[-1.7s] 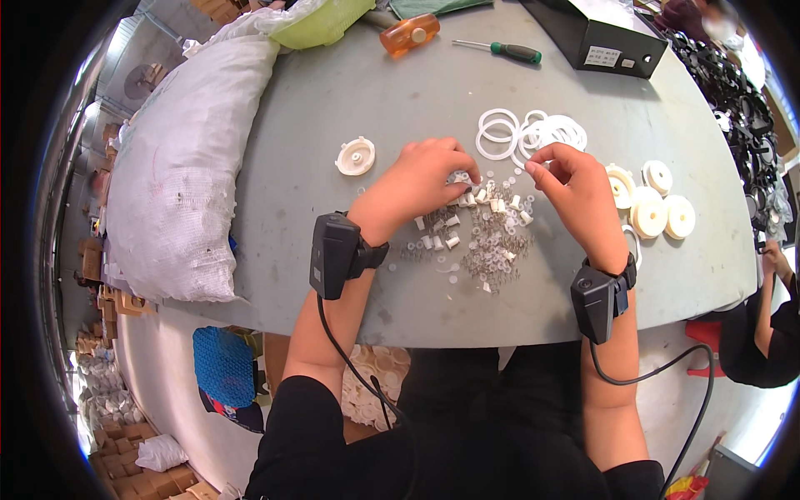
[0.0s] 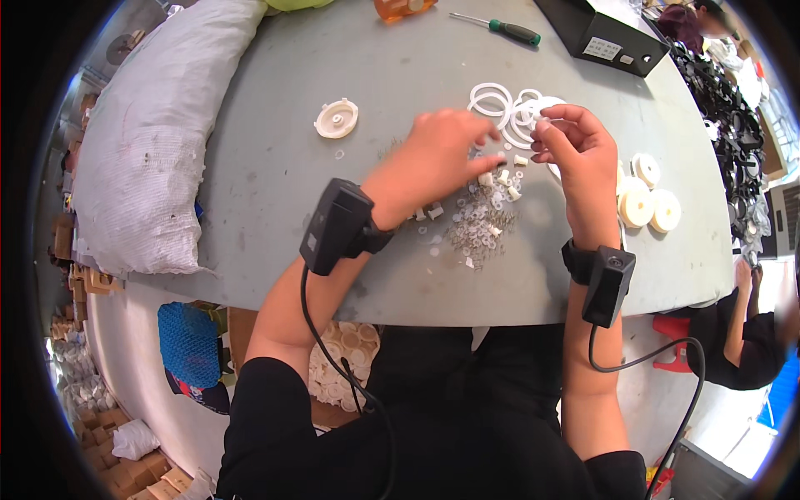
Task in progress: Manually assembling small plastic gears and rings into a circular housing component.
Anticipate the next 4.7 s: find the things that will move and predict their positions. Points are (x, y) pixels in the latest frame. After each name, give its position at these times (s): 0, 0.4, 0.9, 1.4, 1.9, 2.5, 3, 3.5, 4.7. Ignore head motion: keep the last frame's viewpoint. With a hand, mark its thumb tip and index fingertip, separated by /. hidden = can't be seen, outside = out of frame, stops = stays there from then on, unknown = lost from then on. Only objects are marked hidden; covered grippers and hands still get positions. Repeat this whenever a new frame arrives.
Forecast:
cream round plastic housing: (608, 174) (608, 174) (608, 174) (608, 174) (602, 175) (591, 144) (590, 150) (585, 154) (448, 119)
small white plastic plug: (541, 124) (534, 126) (531, 143) (619, 127) (666, 140) (591, 156) (592, 163) (586, 162) hidden
left hand: (494, 158)/(495, 141) (500, 152)/(497, 141) (514, 145)/(519, 130) (524, 140)/(518, 111) (590, 172)/(592, 148) (576, 141)/(574, 128) (587, 167)/(583, 138) (588, 170)/(580, 143) (450, 115)/(449, 98)
right hand: (538, 125)/(539, 117) (539, 128)/(536, 116) (546, 142)/(527, 130) (630, 136)/(619, 119) (674, 149)/(669, 136) (602, 173)/(596, 158) (603, 173)/(597, 162) (597, 168)/(594, 162) (532, 183)/(532, 175)

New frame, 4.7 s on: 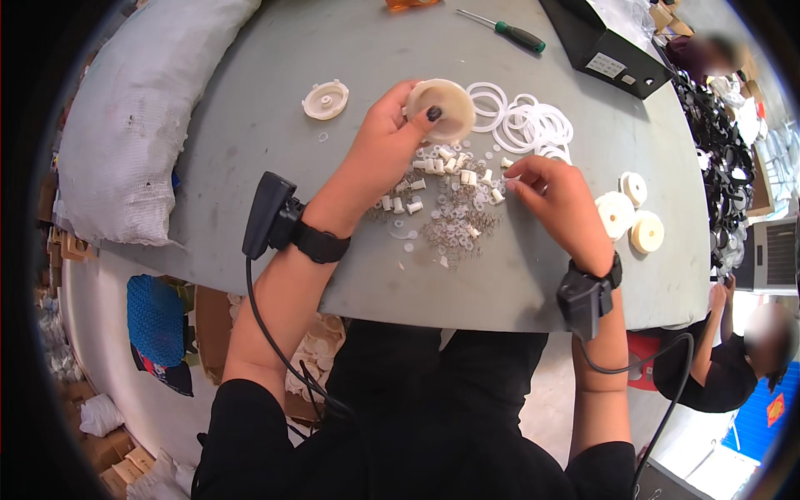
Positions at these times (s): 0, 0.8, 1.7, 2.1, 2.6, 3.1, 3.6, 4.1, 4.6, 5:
cream round plastic housing: (440, 111) (462, 163) (462, 184) (461, 193) (459, 183) (328, 119) (318, 111) stops
left hand: (443, 107)/(444, 91) (453, 156)/(482, 120) (443, 184)/(470, 146) (446, 195)/(469, 156) (438, 183)/(461, 141) (331, 120)/(341, 97) (369, 134)/(357, 120) (442, 161)/(428, 150) (457, 180)/(449, 165) (459, 198)/(466, 171)
right hand: (517, 187)/(518, 180) (486, 174)/(486, 159) (486, 194)/(495, 178) (474, 207)/(496, 190) (479, 207)/(486, 188) (523, 166)/(520, 154) (528, 152)/(524, 143) (535, 150)/(533, 142) (529, 167)/(530, 156) (468, 183)/(469, 174)

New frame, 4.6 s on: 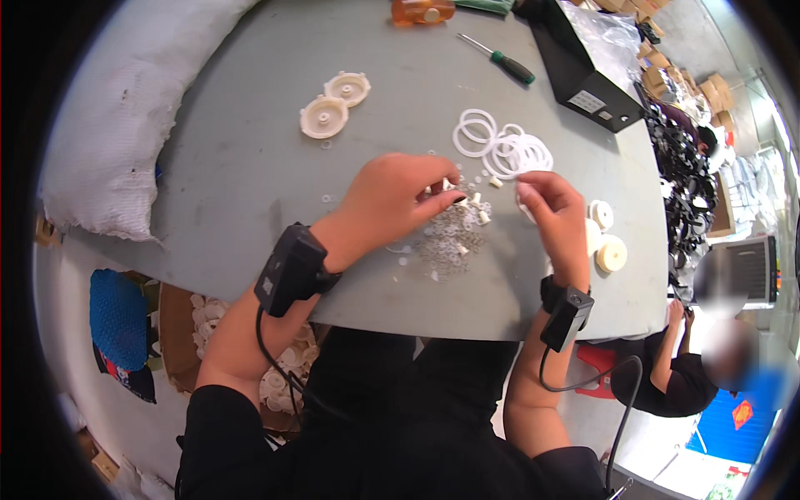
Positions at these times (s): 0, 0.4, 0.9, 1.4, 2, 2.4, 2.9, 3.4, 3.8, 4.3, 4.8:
cream round plastic housing: (592, 237) (592, 237) (592, 237) (578, 234) (532, 241) (489, 197) (442, 145) (466, 175) (473, 180) (474, 178) (461, 184)
left hand: (455, 201)/(449, 186) (456, 218)/(466, 194) (573, 251)/(599, 220) (580, 227)/(591, 213) (539, 251)/(541, 226) (491, 192)/(496, 174) (441, 139)/(452, 122) (467, 180)/(481, 152) (466, 195)/(483, 158) (478, 206)/(486, 163) (467, 211)/(474, 166)
right hand: (517, 193)/(518, 183) (465, 204)/(464, 196) (591, 277)/(594, 273) (600, 280)/(602, 267) (538, 266)/(536, 253) (532, 231)/(531, 221) (489, 229)/(493, 214) (479, 203)/(481, 190) (486, 203)/(485, 193) (483, 198)/(486, 186) (470, 208)/(472, 195)

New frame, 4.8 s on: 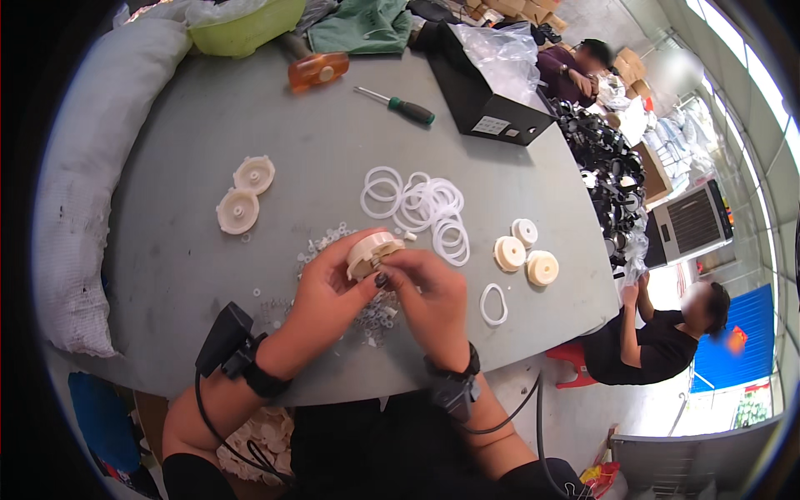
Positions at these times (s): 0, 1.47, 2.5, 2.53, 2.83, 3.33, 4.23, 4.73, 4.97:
cream round plastic housing: (374, 254) (376, 243) (392, 260) (391, 260) (367, 239) (349, 221) (357, 301) (352, 307) (351, 305)
left hand: (384, 280)/(383, 232) (388, 273)/(380, 228) (390, 273)/(397, 249) (390, 273)/(396, 250) (368, 243)/(373, 222) (353, 223)/(360, 189) (340, 306)/(369, 261) (343, 311)/(366, 270) (337, 314)/(356, 277)
right hand: (387, 273)/(386, 260) (396, 264)/(393, 250) (399, 273)/(411, 253) (399, 273)/(410, 253) (417, 260)/(417, 237) (423, 267)/(426, 264) (382, 295)/(384, 280) (378, 305)/(379, 292) (369, 310)/(378, 299)

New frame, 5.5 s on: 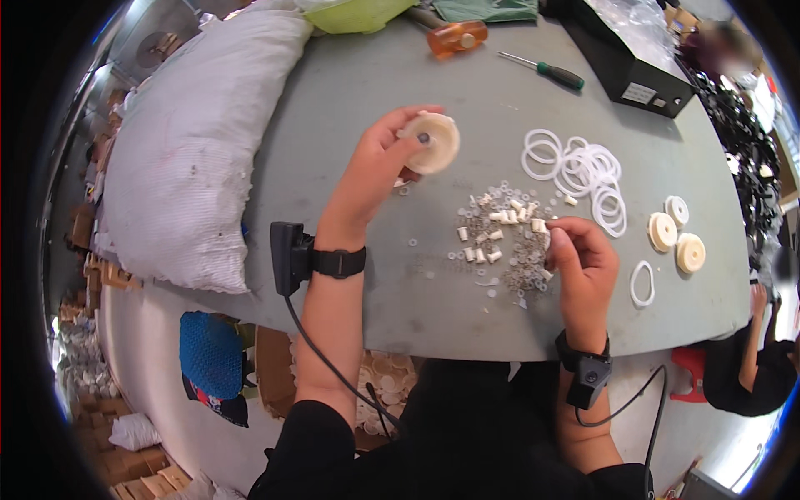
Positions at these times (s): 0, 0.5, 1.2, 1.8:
cream round plastic housing: (429, 142) (387, 161) stops
left hand: (429, 143)/(441, 124) (442, 150)/(429, 133) (504, 207)/(505, 198) (521, 212)/(531, 197)
right hand: (551, 238)/(546, 228) (578, 219)/(572, 214) (562, 228)/(564, 216) (603, 182)/(591, 175)

